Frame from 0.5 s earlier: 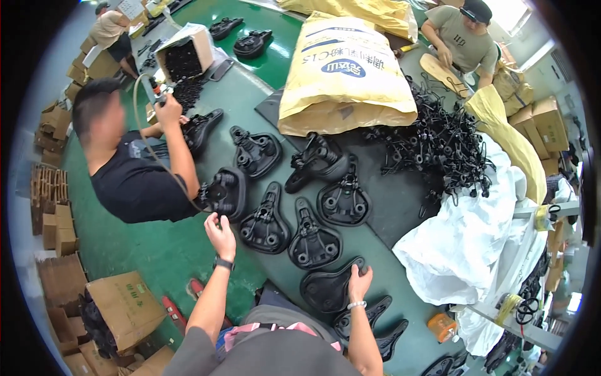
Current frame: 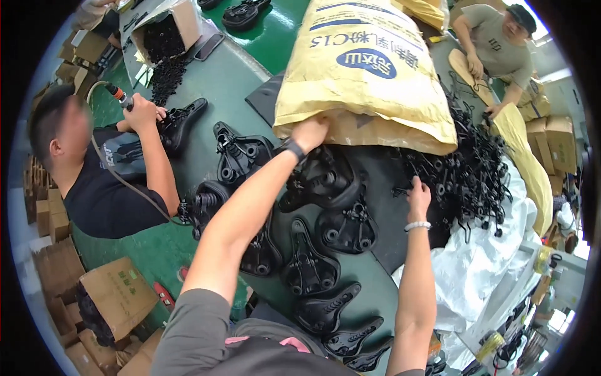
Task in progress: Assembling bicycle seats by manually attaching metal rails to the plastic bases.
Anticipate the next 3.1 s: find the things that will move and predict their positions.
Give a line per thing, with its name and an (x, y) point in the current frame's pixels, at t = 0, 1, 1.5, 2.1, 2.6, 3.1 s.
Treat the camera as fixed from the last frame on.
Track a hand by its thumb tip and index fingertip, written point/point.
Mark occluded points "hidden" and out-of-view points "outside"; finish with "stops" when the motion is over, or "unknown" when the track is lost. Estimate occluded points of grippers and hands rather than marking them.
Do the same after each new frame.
black metal seat rail with springs: (406, 188) (392, 352) stops
black plastic two-ring bracket: hidden (319, 133) (296, 159) (329, 325) (365, 275) (365, 275)
black plastic two-ring bracket: hidden (319, 134) (299, 171) (328, 324) (316, 316) (343, 315)
left hand: (327, 120)/(322, 117) (327, 149)/(309, 135) (305, 184)/(293, 174) (324, 328)/(323, 319) (317, 320)/(324, 313) (303, 307)/(301, 296)
right hand: (414, 178)/(415, 183) (397, 303)/(394, 307) (372, 328)/(368, 331) (346, 327)/(342, 324) (318, 324)/(318, 312) (337, 319)/(350, 311)

